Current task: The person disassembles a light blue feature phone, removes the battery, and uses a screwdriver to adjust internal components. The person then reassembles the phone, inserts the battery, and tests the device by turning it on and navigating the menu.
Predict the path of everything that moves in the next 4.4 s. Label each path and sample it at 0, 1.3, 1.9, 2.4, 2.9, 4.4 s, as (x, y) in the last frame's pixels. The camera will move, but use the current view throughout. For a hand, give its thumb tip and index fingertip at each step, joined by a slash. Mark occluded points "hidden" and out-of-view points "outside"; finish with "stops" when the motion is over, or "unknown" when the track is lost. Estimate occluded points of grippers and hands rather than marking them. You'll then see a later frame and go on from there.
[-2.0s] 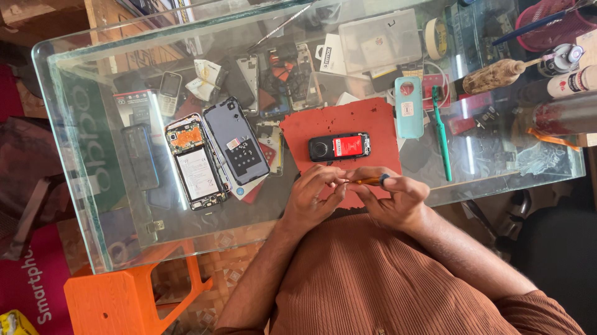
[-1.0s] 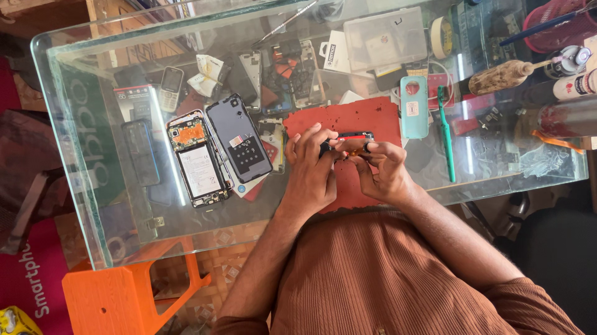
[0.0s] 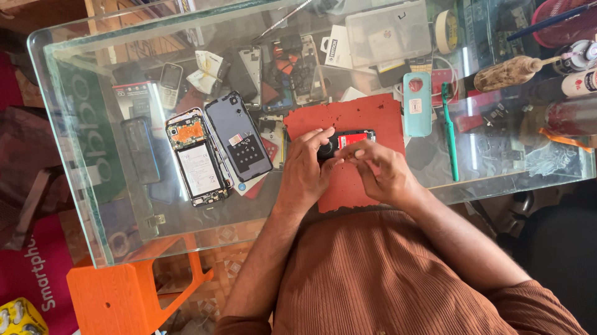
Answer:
light blue feature phone: (346, 143) (344, 145) (348, 144) (324, 144) (327, 146) (361, 179)
light blue phone back cover: (417, 104) (417, 104) (417, 104) (417, 104) (415, 98) (362, 177)
orange precision screwdriver: (353, 155) (375, 159) (439, 130) (467, 112) (474, 125) (474, 125)
left hand: (345, 159)/(326, 133) (342, 157)/(323, 138) (348, 162)/(322, 132) (317, 152)/(306, 134) (326, 152)/(323, 121) (366, 183)/(361, 177)
right hand: (349, 163)/(359, 150) (341, 165)/(361, 159) (414, 133)/(443, 105) (446, 128)/(454, 125) (414, 118)/(420, 113) (366, 181)/(362, 171)

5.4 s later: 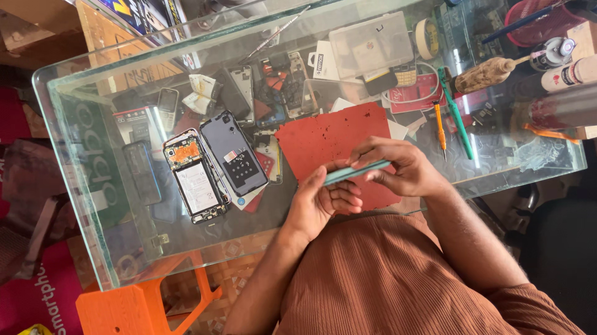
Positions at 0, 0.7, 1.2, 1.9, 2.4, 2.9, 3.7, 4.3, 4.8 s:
light blue feature phone: (355, 173) (364, 164) (336, 155) (328, 147) (329, 150) (329, 143) (342, 133) (342, 139) (341, 140)
light blue phone back cover: (355, 170) (362, 160) hidden hidden hidden hidden hidden hidden hidden
left hand: (323, 170)/(346, 163) (343, 181)/(352, 161) (344, 169)/(337, 152) (337, 161)/(329, 146) (320, 157)/(327, 144) (338, 169)/(327, 132) (343, 164)/(338, 133) (336, 155)/(336, 125) (335, 150)/(333, 125)
right hand: (364, 182)/(355, 167) (377, 168)/(367, 150) (380, 119)/(365, 109) (373, 124)/(366, 119) (372, 126)/(366, 121) (363, 147)/(360, 124) (351, 151)/(344, 135) (346, 154)/(339, 139) (346, 151)/(339, 142)

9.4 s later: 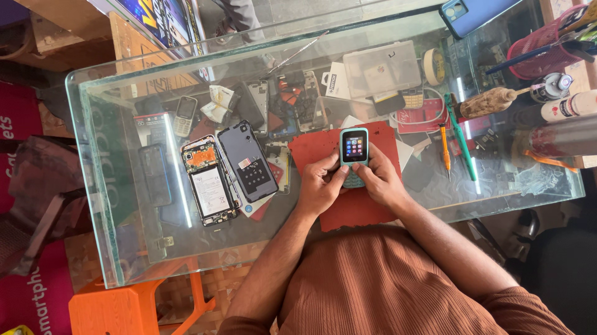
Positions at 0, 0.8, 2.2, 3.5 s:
light blue feature phone: (354, 157) (353, 157) (353, 153) (377, 168)
right hand: (355, 164)/(349, 152) (354, 169)/(351, 154) (353, 165)/(347, 151) (381, 178)/(369, 167)

